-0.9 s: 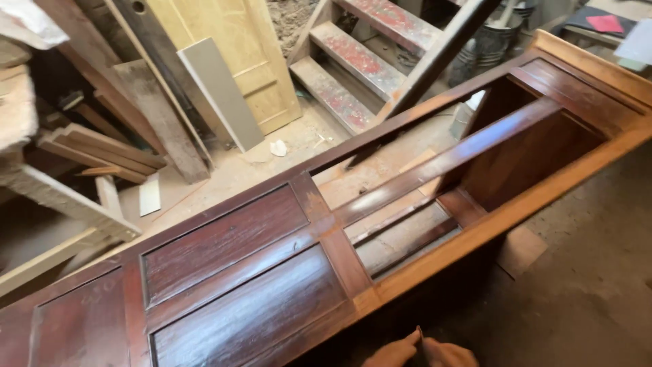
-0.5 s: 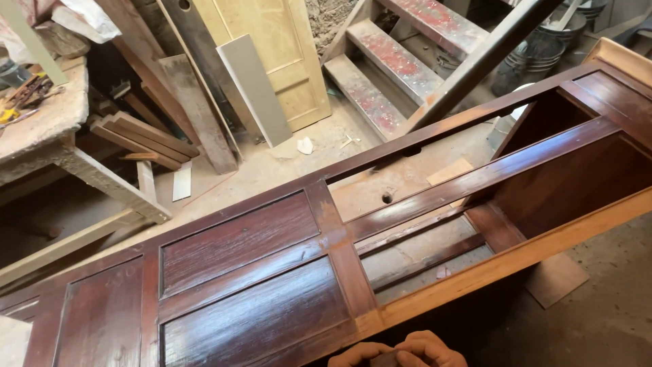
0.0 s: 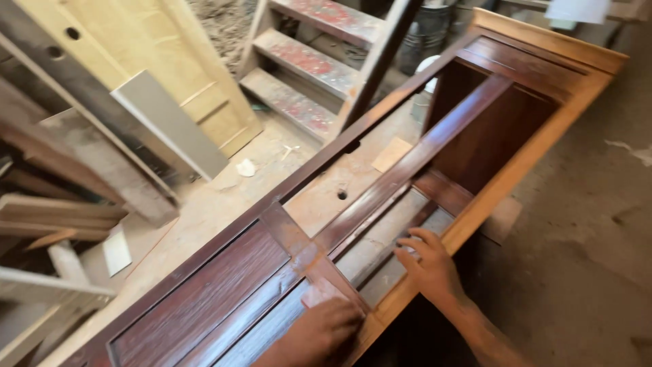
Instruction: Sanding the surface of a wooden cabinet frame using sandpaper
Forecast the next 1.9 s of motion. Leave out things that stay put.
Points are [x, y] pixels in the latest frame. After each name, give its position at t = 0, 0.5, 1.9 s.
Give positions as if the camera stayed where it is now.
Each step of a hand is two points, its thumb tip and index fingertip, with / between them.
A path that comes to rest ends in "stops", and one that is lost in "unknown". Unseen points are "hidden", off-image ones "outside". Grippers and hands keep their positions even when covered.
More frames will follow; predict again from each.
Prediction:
piece of sandpaper: [317, 296] [308, 273] [324, 266]
left hand: [353, 332]/[351, 330] [334, 305]/[344, 304] [331, 310]/[350, 303]
right hand: [398, 255]/[401, 246] [392, 253]/[398, 263] [393, 248]/[404, 273]

